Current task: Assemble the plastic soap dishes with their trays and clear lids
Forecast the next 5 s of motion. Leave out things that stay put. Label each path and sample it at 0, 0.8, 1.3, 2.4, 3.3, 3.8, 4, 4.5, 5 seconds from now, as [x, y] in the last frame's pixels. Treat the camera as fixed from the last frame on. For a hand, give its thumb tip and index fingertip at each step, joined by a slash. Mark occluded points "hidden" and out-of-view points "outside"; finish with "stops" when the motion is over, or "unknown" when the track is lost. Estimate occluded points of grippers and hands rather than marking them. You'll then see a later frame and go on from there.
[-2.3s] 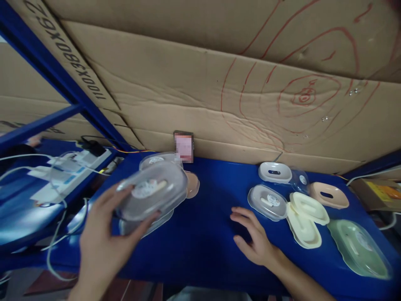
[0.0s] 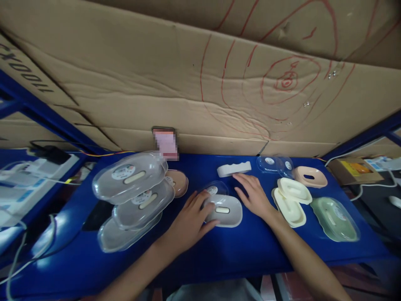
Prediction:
gray slotted soap dish: [223, 211] [223, 207] [208, 181] [217, 206] [221, 216] [216, 203] [216, 202] [216, 198] [217, 197]
gray slotted soap dish: [234, 169] [234, 160] [240, 178] stops
cream soap dish tray: [222, 210] [226, 227] [216, 248] hidden [221, 216] hidden hidden hidden hidden
clear lid with sticker: [213, 191] [213, 191] [213, 191] [213, 191] [214, 176] [217, 199] [217, 199] [216, 195] [218, 194]
left hand: [216, 219]/[215, 209] [221, 223]/[222, 220] [204, 198]/[214, 189] [221, 224]/[227, 208] [220, 235]/[222, 220] [217, 220]/[220, 193] [214, 216]/[221, 193] [215, 210]/[216, 189] [214, 212]/[215, 188]
right hand: [238, 188]/[232, 176] [237, 188]/[237, 172] [216, 265]/[210, 239] [231, 223]/[224, 217] [220, 187]/[214, 176] [234, 213]/[216, 209] [236, 212]/[217, 208] [231, 211]/[217, 203] [231, 210]/[218, 203]

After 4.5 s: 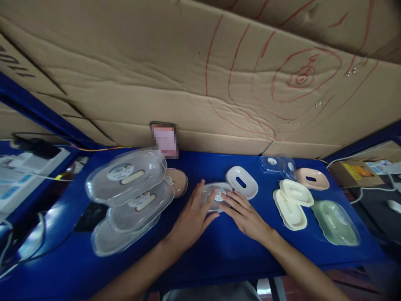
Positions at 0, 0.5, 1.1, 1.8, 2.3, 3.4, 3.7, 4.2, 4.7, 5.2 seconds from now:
gray slotted soap dish: [217, 199] [218, 198] [220, 201] [219, 199] [219, 201] [110, 169] [115, 170] [112, 169] stops
gray slotted soap dish: [241, 182] [241, 182] [241, 182] [241, 182] [241, 182] [241, 182] [241, 182] [229, 192] [221, 202] [221, 201]
cream soap dish tray: [290, 212] [290, 212] [290, 212] [290, 212] [290, 212] [290, 212] [290, 212] [290, 212] [256, 202] [217, 170]
clear lid with sticker: [217, 196] [219, 196] [222, 198] [221, 196] [220, 198] [111, 156] [115, 158] [111, 158] stops
left hand: [215, 212]/[217, 190] [215, 213]/[217, 190] [215, 216]/[222, 194] [216, 215]/[221, 194] [215, 215]/[222, 196] [116, 185]/[90, 149] [118, 188]/[88, 144] [221, 232]/[235, 218] [214, 216]/[223, 206] [215, 216]/[223, 205]
right hand: [232, 213]/[218, 205] [232, 212]/[220, 205] [228, 215]/[222, 204] [231, 213]/[225, 200] [233, 213]/[229, 199] [240, 207]/[232, 195] [239, 207]/[231, 197] [240, 206]/[230, 196] [256, 222]/[249, 206] [252, 190]/[240, 179]

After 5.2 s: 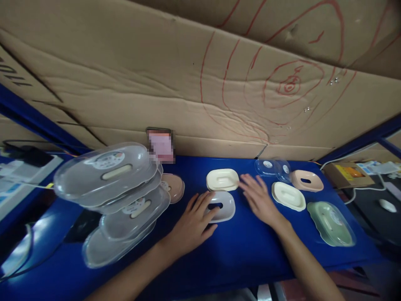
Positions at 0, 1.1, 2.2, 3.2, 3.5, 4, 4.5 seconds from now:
cream soap dish tray: [288, 196] [245, 191] [219, 202] [218, 205] [221, 204] hidden hidden
clear lid with sticker: [283, 170] [283, 170] [283, 170] [277, 172] [261, 176] [221, 203] [222, 204]
clear lid with sticker: [266, 167] [266, 167] [266, 167] [266, 167] [254, 167] [261, 171] [261, 171]
left hand: [213, 222]/[220, 210] [211, 216]/[218, 204] [215, 219]/[223, 207] [211, 221]/[218, 215] [212, 219]/[217, 198] [213, 222]/[213, 190] [213, 224]/[216, 191]
right hand: [249, 194]/[237, 183] [241, 206]/[236, 191] [233, 216]/[224, 203] [265, 176]/[276, 166] [259, 191]/[261, 173] [233, 221]/[222, 206] [231, 220]/[220, 210]

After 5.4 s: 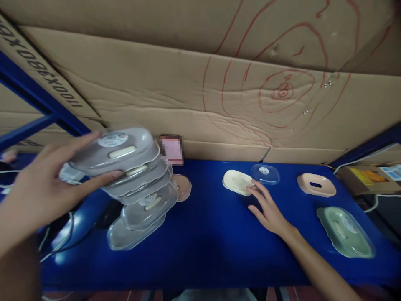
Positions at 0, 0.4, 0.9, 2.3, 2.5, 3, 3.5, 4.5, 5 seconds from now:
peach slotted soap dish: [316, 185] [316, 185] [316, 185] [273, 177] [268, 175] [234, 204] [227, 209] [225, 205] [226, 209]
cream soap dish tray: [238, 182] [238, 182] [235, 183] [222, 208] [223, 210] [219, 215] [221, 212] [225, 205] [226, 209]
clear lid with sticker: [265, 173] [265, 173] [265, 173] [265, 173] [265, 173] [265, 173] [265, 173] [265, 173] [198, 172]
left hand: [119, 169]/[99, 136] [123, 174]/[102, 137] [180, 223]/[191, 212] [217, 221]/[226, 214] [216, 223]/[226, 216] [220, 227]/[225, 199] [219, 227]/[226, 205] [214, 218]/[217, 191] [217, 226]/[221, 208]
right hand: [251, 205]/[248, 188] [249, 204]/[244, 189] [246, 204]/[238, 192] [264, 188]/[266, 175] [263, 189]/[260, 178] [228, 225]/[222, 206] [229, 223]/[220, 211] [243, 195]/[237, 185] [206, 184]/[201, 173]

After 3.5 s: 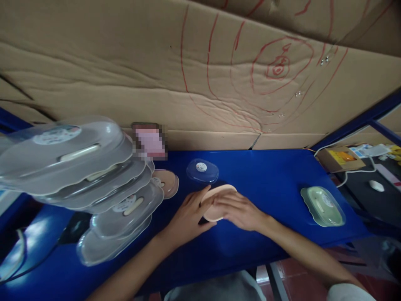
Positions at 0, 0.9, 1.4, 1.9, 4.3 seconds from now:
peach slotted soap dish: [219, 201] [216, 196] [217, 200] [214, 199] [37, 135]
cream soap dish tray: [212, 204] [217, 197] [217, 200] [214, 198] [55, 128]
clear lid with sticker: [202, 170] [202, 170] [183, 164] [214, 193] [29, 114]
left hand: [211, 219]/[217, 196] [205, 211]/[207, 184] [209, 218]/[212, 199] [209, 215]/[203, 182] [60, 290]/[62, 246]
right hand: [222, 215]/[211, 204] [234, 185]/[228, 175] [194, 177]/[188, 165] [229, 207]/[220, 191] [233, 194]/[226, 188]

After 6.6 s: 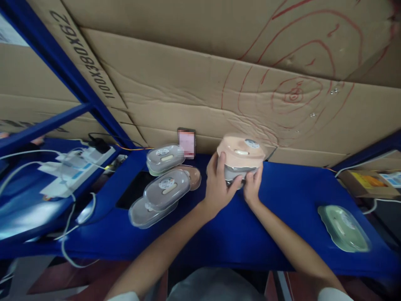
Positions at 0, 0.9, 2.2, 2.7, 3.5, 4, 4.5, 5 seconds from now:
gray slotted soap dish: [238, 181] hidden [266, 192] [266, 192] [266, 192] [266, 192] [270, 195] [257, 180]
gray slotted soap dish: [238, 176] [243, 189] [238, 213] [238, 213] [238, 213] [238, 213] [239, 213] [241, 204]
gray slotted soap dish: [239, 171] [215, 163] [215, 162] [216, 163] [215, 162] [219, 157] [211, 162] [211, 162]
peach slotted soap dish: [241, 154] [248, 161] [240, 162] [246, 166] [243, 167] [244, 166] [248, 167] [248, 167]
cream soap dish tray: hidden [215, 164] [216, 162] [217, 163] [220, 167] [222, 170] stops
cream soap dish tray: [241, 152] hidden hidden [245, 176] stops
clear lid with sticker: hidden [246, 181] [235, 184] stops
clear lid with sticker: hidden [216, 168] [219, 168] [222, 171] [233, 165] [230, 163] stops
clear lid with sticker: [246, 145] [265, 168] stops
left hand: [240, 178]/[222, 154] [237, 203]/[235, 180] [214, 184]/[225, 174] [217, 181]/[221, 170] [224, 171]/[221, 163] [217, 164]/[217, 154] [243, 222]/[248, 211] [248, 215]/[250, 209]
right hand: [249, 172]/[258, 156] [264, 175]/[262, 167] [246, 171]/[243, 159] [250, 164]/[245, 161] [244, 176]/[240, 172] [244, 167]/[243, 167] [271, 207]/[267, 195] [262, 194]/[255, 184]

